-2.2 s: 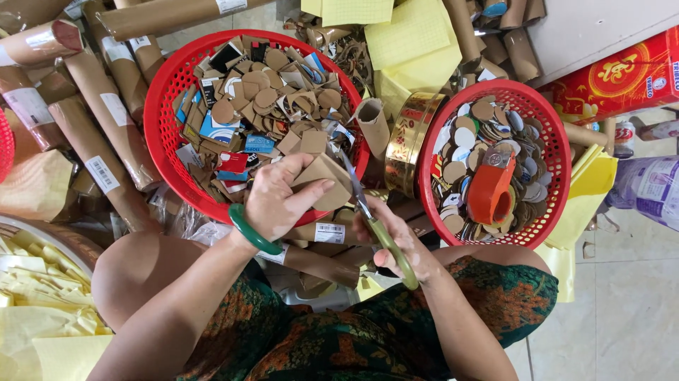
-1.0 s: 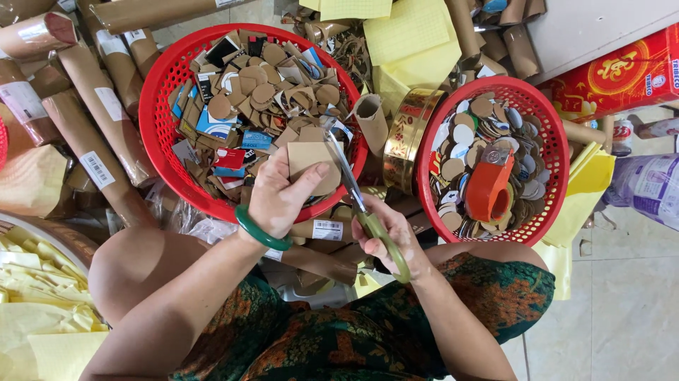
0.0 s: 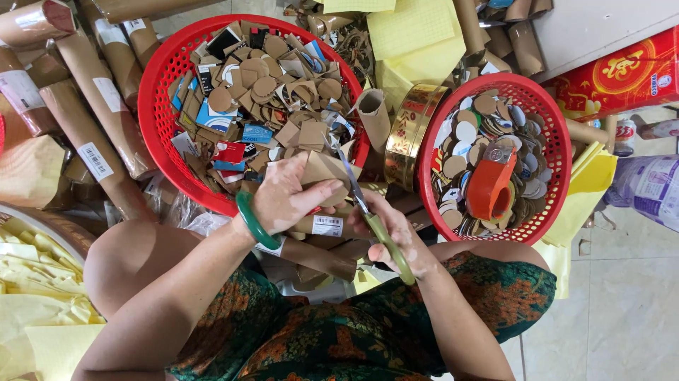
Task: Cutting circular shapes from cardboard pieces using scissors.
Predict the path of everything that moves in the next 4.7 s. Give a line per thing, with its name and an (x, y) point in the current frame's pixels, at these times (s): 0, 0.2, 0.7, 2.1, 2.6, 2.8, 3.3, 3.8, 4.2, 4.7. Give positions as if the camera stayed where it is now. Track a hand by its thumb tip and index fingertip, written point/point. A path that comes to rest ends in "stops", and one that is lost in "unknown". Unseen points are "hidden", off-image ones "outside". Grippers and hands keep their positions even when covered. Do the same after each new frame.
green-handled scissors: (366, 213) (367, 210) (362, 207) (366, 206) (366, 205) (366, 206) (381, 199) (381, 192) stops
left hand: (335, 188)/(332, 175) (330, 182)/(325, 165) (321, 180)/(322, 167) (317, 177)/(320, 162) (317, 174)/(318, 159) (308, 158)/(304, 151) (321, 151)/(318, 146) (299, 154)/(297, 149) (322, 154)/(318, 125) (325, 150)/(324, 141)
right hand: (380, 252)/(352, 193) (399, 239)/(355, 193) (372, 249)/(351, 194) (377, 246)/(350, 197) (377, 244)/(352, 191) (377, 243)/(351, 201) (389, 240)/(367, 192) (376, 219)/(369, 182) (374, 210)/(370, 179) (373, 210)/(371, 182)

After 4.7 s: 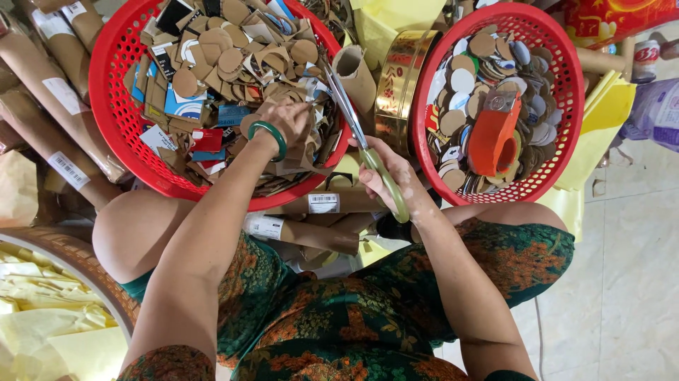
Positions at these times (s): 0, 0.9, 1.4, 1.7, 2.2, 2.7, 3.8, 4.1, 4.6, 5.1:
green-handled scissors: (365, 149) (356, 149) (354, 152) (347, 160) (347, 162) (352, 160) (352, 163) (352, 166) (350, 167) (344, 174)
brown cardboard piece: hidden (306, 102) (288, 99) (289, 117) (294, 124) (300, 128) (294, 134) (290, 131) (285, 132) (277, 143)
left hand: (306, 113)/(304, 103) (291, 113)/(300, 102) (275, 116)/(281, 106) (301, 128)/(267, 79) (304, 136)/(280, 91) (306, 141)/(278, 91) (291, 141)/(282, 109) (281, 129)/(268, 106) (275, 123)/(253, 106) (270, 120)/(258, 116)
right hand: (356, 172)/(352, 142) (358, 176)/(347, 138) (359, 183)/(336, 138) (353, 202)/(333, 137) (344, 201)/(337, 144) (361, 202)/(338, 145) (363, 208)/(336, 149) (363, 207)/(339, 152) (358, 208)/(339, 154) (355, 216)/(331, 163)

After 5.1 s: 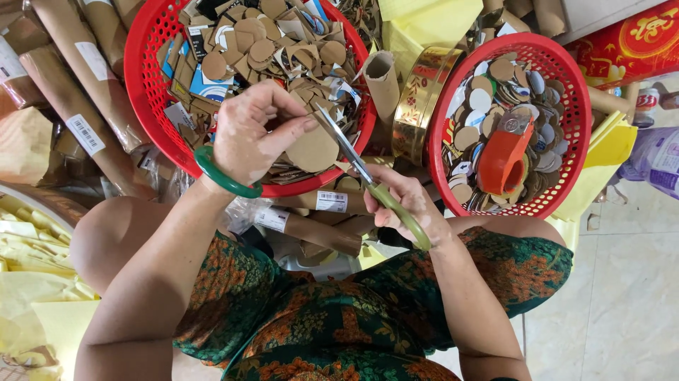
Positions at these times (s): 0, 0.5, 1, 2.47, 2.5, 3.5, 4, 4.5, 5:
green-handled scissors: (369, 182) (366, 181) (366, 175) (376, 176) (376, 175) (377, 177) (383, 167) (392, 155) (390, 159)
brown cardboard piece: (312, 145) (310, 147) (324, 136) (324, 131) (324, 130) (321, 140) (332, 128) hidden hidden
left hand: (309, 122)/(299, 117) (313, 117)/(302, 114) (334, 147)/(334, 130) (323, 140)/(326, 118) (323, 140)/(326, 119) (316, 142)/(321, 128) (329, 123)/(329, 114) (341, 147)/(332, 127) (321, 103)/(308, 87)
right hand: (378, 223)/(355, 170) (377, 222)/(352, 170) (373, 213)/(351, 155) (392, 211)/(362, 164) (395, 211)/(362, 164) (387, 214)/(366, 168) (392, 198)/(372, 160) (383, 175)/(380, 146) (387, 181)/(381, 148)

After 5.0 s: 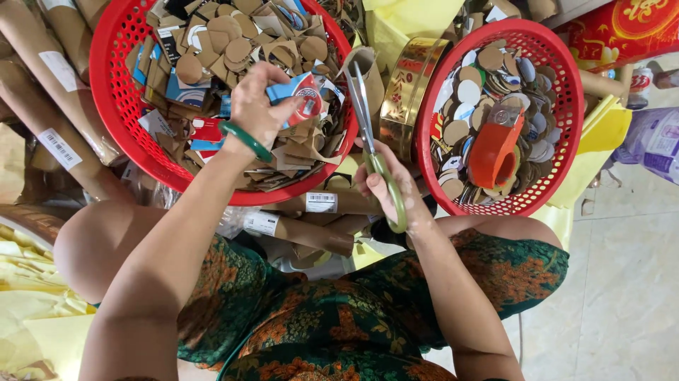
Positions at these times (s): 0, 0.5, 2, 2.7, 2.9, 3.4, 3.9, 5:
green-handled scissors: (371, 153) (351, 166) (338, 172) (345, 165) (343, 167) (340, 167) (343, 176) (337, 170)
brown cardboard piece with blue and red printed back: (297, 98) (299, 97) (291, 120) (294, 126) (288, 120) (292, 132) (284, 138) (280, 121)
left hand: (299, 97)/(284, 80) (281, 119)/(301, 94) (284, 127)/(275, 89) (291, 127)/(286, 100) (279, 113)/(262, 97) (286, 124)/(277, 109) stops
right hand: (368, 177)/(362, 143) (359, 194)/(339, 148) (336, 212)/(328, 149) (341, 202)/(335, 158) (340, 202)/(331, 156) (336, 206)/(332, 152) (347, 212)/(329, 164) (338, 205)/(329, 158)

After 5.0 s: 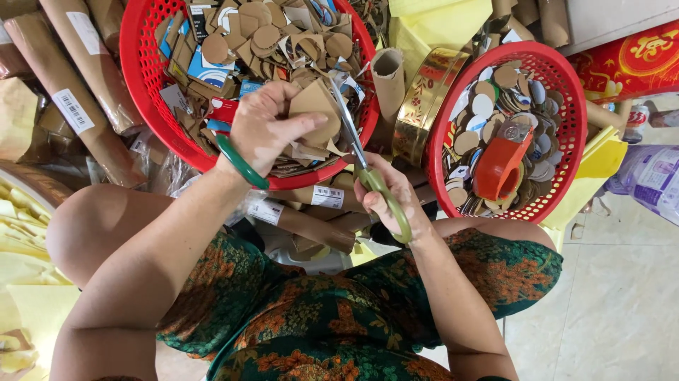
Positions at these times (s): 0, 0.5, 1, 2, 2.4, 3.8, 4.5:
green-handled scissors: (364, 167) (367, 165) (365, 172) (398, 150) (400, 152) (390, 150) (372, 157)
brown cardboard piece with blue and red printed back: (315, 114) (314, 115) (317, 135) (321, 112) hidden hidden hidden
brown cardboard piece: hidden hidden hidden hidden hidden (325, 90) (332, 109)
left hand: (320, 121)/(313, 103) (320, 122)/(317, 108) (324, 137)/(325, 119) (312, 96)/(312, 91) (321, 132)/(333, 112) (306, 87)/(305, 77) (330, 114)/(320, 86)
right hand: (366, 201)/(353, 156) (371, 197)/(352, 160) (363, 207)/(351, 159) (397, 173)/(384, 143) (392, 172)/(384, 146) (384, 172)/(379, 135) (360, 185)/(359, 144)

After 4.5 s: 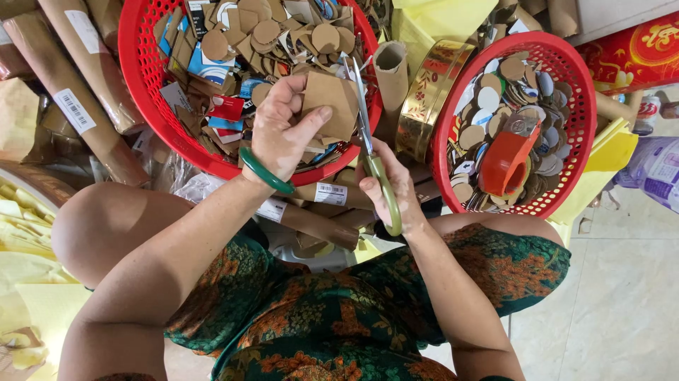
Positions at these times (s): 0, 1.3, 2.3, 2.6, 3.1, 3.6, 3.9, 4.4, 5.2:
brown cardboard piece: (330, 106) (321, 113) (319, 113) (322, 125) (315, 118) (314, 121) (312, 105) (318, 118) (317, 115)
left hand: (327, 110)/(317, 83) (317, 107)/(312, 83) (326, 118)/(320, 100) (330, 132)/(326, 107) (322, 119)/(321, 108) (317, 118)/(312, 105) (326, 115)/(319, 94) (332, 125)/(332, 111) (317, 122)/(325, 107)
right hand: (358, 183)/(358, 141) (374, 192)/(359, 147) (366, 191)/(357, 148) (372, 200)/(352, 148) (385, 197)/(356, 150) (369, 199)/(355, 154) (362, 192)/(350, 154) (365, 199)/(351, 154) (376, 195)/(356, 158)

